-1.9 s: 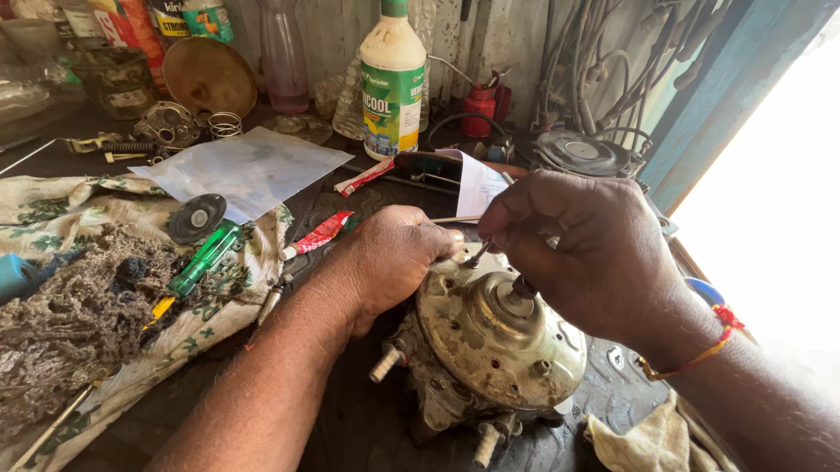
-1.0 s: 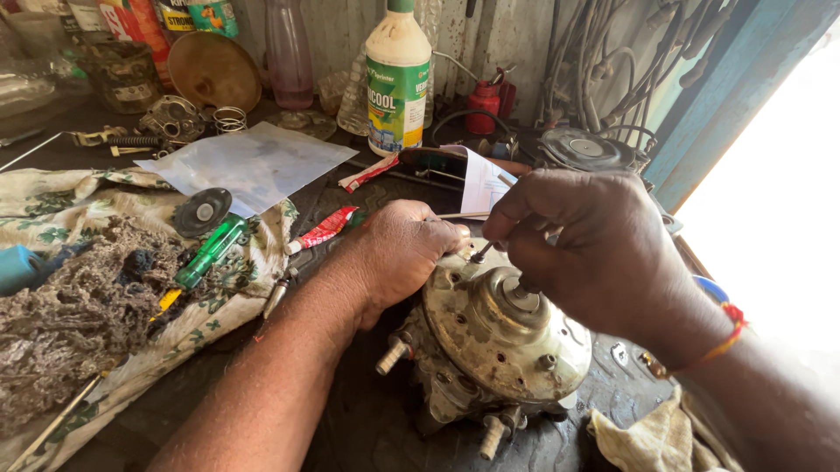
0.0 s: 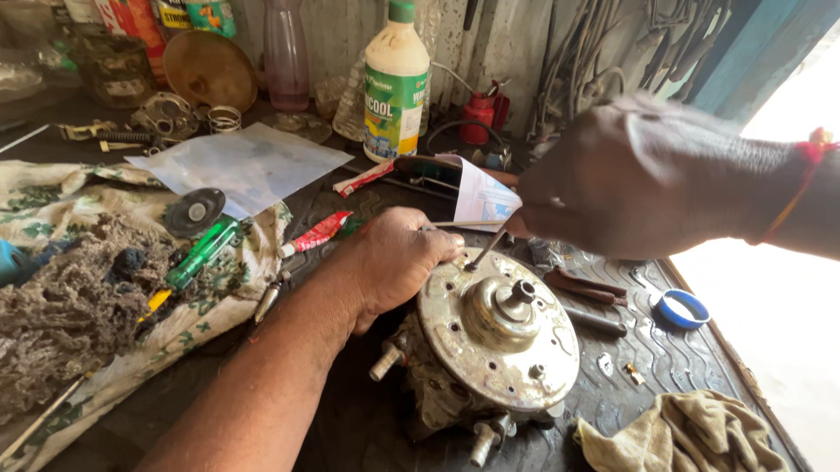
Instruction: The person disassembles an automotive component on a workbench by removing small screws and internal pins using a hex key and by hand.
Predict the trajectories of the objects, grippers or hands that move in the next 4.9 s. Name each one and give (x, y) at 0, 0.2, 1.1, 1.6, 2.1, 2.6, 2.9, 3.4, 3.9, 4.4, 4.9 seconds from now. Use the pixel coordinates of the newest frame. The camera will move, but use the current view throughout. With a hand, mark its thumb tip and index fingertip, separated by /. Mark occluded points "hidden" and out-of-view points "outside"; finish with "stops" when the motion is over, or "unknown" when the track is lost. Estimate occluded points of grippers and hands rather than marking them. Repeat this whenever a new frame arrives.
beige rag: (682, 437) (682, 437) (682, 437) (682, 437) (682, 437) (682, 437) (682, 437) (682, 437) (631, 447) (605, 420) outside
right hand: (518, 217)/(541, 214) (523, 219)/(543, 234) (529, 227)/(543, 194) (502, 236)/(514, 231) (522, 212)/(554, 206) (524, 228)/(514, 203) (501, 223)/(540, 244) (631, 425)/(617, 361) (622, 437)/(644, 438) (583, 431)/(588, 418) (658, 308)/(644, 306)

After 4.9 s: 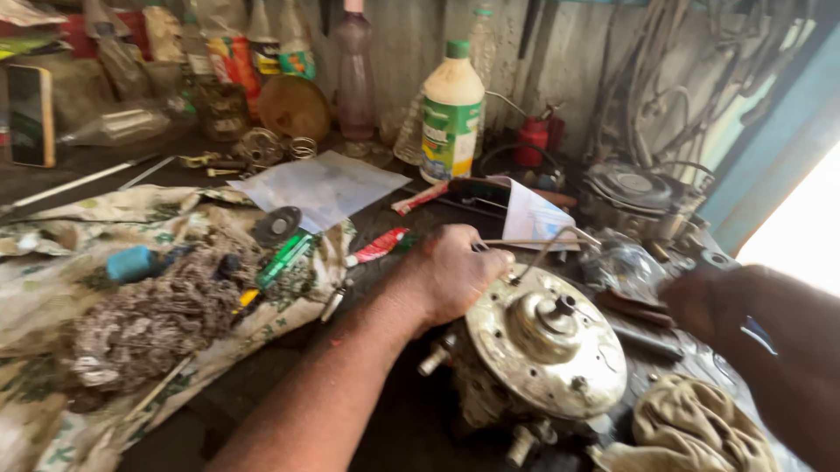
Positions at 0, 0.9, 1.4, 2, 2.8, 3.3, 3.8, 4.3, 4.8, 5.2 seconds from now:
brown wad of cotton waste: (164, 308) (164, 308) (164, 308) (164, 308) (164, 308) (164, 308) (164, 308) (195, 286) (212, 283) (46, 213)
green screwdriver with yellow collar: (278, 266) (278, 266) (278, 266) (278, 266) (278, 266) (278, 266) (278, 266) (278, 266) (260, 248) (128, 155)
left hand: (507, 258)/(482, 261) (501, 259)/(476, 267) (506, 271)/(478, 286) (504, 273)/(485, 289) (502, 261)/(477, 261) (452, 207)/(444, 211) (328, 311)/(331, 301) (241, 308)/(209, 261) (224, 304)/(206, 273) (78, 215)/(50, 171)
right hand: (708, 321)/(694, 319) (671, 257)/(663, 242) (664, 267)/(657, 246) (644, 281)/(638, 259) (635, 256)/(616, 257) (619, 284)/(597, 271) (606, 285)/(589, 269) (599, 295)/(592, 280) (595, 296)/(594, 274) (590, 299)/(593, 278)

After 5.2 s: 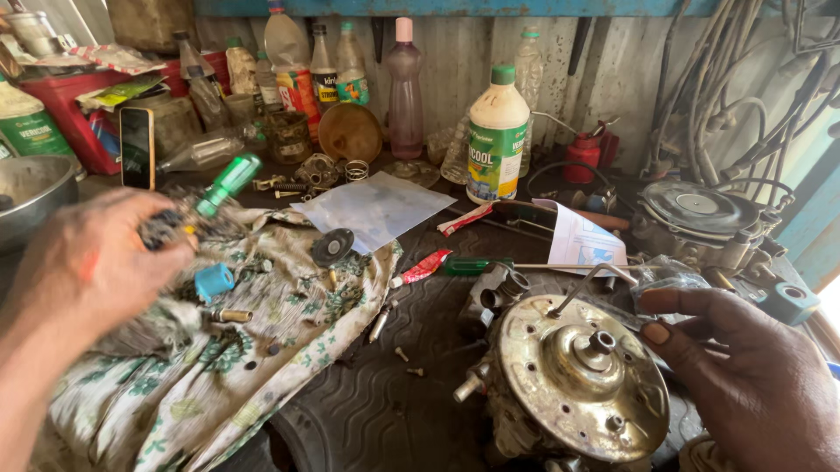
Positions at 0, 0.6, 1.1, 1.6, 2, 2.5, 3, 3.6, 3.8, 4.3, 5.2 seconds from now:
brown wad of cotton waste: (164, 243) (106, 276) (150, 288) (150, 288) (150, 288) (150, 288) hidden hidden hidden hidden hidden
green screwdriver with yellow collar: (223, 190) (241, 251) stops
left hand: (185, 240)/(166, 204) (199, 302)/(201, 273) (281, 350)/(284, 329) (316, 302)/(317, 295) (340, 299)/(342, 295) (335, 286)/(337, 277) (618, 339)/(613, 342) (624, 347)/(634, 342) (630, 352)/(636, 344) (639, 375)/(622, 352) (662, 383)/(662, 339)
right hand: (650, 332)/(655, 309) (646, 338)/(646, 308) (648, 337)/(652, 310) (653, 336)/(658, 310) (660, 337)/(660, 307) (654, 334)/(653, 304) (662, 397)/(714, 365) (674, 370)/(699, 356) (662, 373)/(687, 358) (664, 379)/(687, 361) (672, 362)/(648, 350)

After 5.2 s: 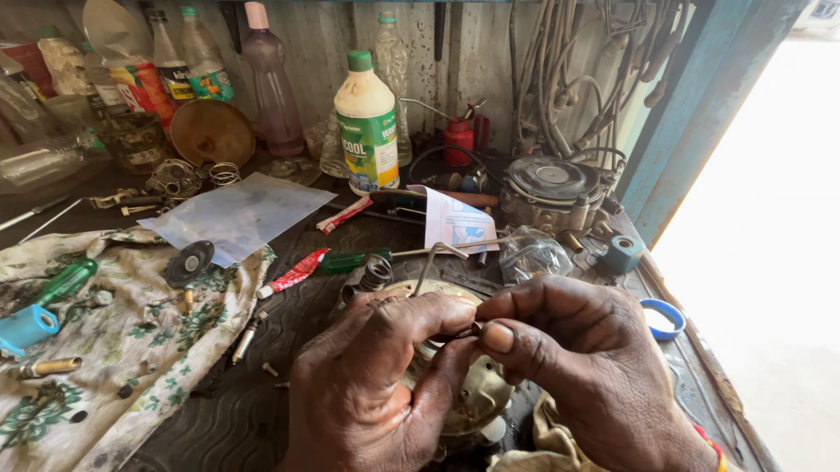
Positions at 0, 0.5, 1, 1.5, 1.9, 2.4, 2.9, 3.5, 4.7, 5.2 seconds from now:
small socket screw: (472, 328) (532, 310) (579, 296) (617, 285) (495, 324) (476, 327) (474, 330) hidden (478, 325) (473, 323)
left hand: (469, 348)/(454, 308) (457, 310)/(445, 268) (430, 319)/(410, 279) (423, 307)/(399, 257) (414, 300)/(395, 261) (413, 303)/(396, 262) (411, 303)/(394, 265) (409, 301)/(394, 266) (416, 302)/(401, 267) (416, 305)/(401, 270)
right hand: (491, 324)/(478, 316) (644, 267)/(640, 269) (644, 311)/(646, 315) (636, 286)/(630, 281) (506, 322)/(506, 307) (484, 319)/(486, 316) (481, 325)/(475, 322) (489, 324)/(492, 323) (484, 329)/(482, 321) (475, 328)/(486, 317)

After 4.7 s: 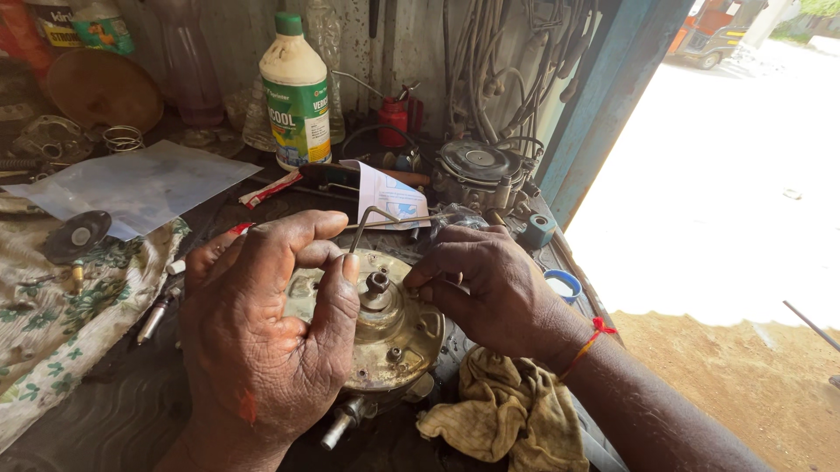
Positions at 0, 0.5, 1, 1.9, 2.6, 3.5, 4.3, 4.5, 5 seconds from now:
small socket screw: hidden hidden hidden hidden hidden (272, 287) (353, 309) (353, 312) (355, 323)
left hand: (350, 263)/(335, 227) (351, 266)/(335, 230) (109, 273)/(125, 257) (177, 357)/(169, 340) (102, 274)/(100, 265) (252, 309)/(254, 304) (319, 315)/(319, 309) (322, 318)/(326, 309) (333, 340)/(311, 308)
right hand: (418, 294)/(416, 288) (409, 295)/(420, 285) (408, 296)/(427, 281) (413, 296)/(420, 287) (408, 293)/(414, 272) (407, 287)/(413, 251) (373, 330)/(374, 296) (370, 327)/(376, 298) (363, 340)/(371, 303)

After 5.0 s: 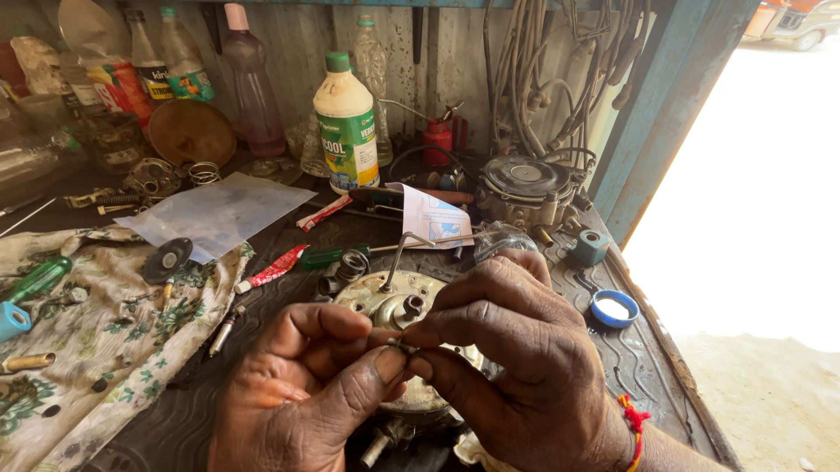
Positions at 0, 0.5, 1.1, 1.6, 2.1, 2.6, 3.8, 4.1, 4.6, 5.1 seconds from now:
small socket screw: (402, 346) (553, 226) (510, 270) (476, 306) (361, 328) (352, 338) hidden hidden (353, 333) hidden
left hand: (382, 361)/(362, 328) (274, 272)/(274, 248) (323, 293)/(310, 275) (328, 286)/(326, 271) (329, 283)/(326, 268) (327, 284)/(323, 271) (328, 285)/(325, 270) (327, 284)/(324, 269) (323, 283)/(323, 267) (170, 248)/(178, 237)
right hand: (407, 365)/(414, 330) (572, 243)/(575, 231) (619, 299)/(620, 297) (497, 301)/(489, 290) (376, 333)/(374, 319) (362, 348)/(364, 334) (365, 343)/(390, 325) (360, 346)/(372, 330) stops

